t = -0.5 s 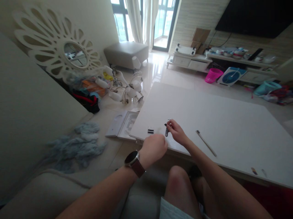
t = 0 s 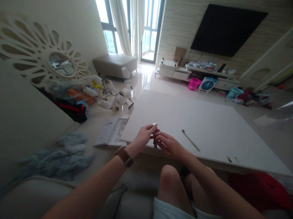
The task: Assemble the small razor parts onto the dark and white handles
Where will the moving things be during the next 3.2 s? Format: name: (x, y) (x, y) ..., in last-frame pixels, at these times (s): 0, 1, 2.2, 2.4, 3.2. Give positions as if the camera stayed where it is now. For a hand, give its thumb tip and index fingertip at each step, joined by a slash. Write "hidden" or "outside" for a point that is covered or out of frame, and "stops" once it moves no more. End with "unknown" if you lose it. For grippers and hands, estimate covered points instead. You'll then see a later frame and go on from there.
left hand: (159, 126)/(159, 131) (162, 132)/(162, 137) (163, 134)/(162, 140) (164, 135)/(163, 141) (163, 136)/(162, 141)
right hand: (158, 143)/(156, 146) (164, 131)/(165, 130) (163, 131)/(162, 129) (163, 131)/(163, 131) (164, 131)/(165, 130)

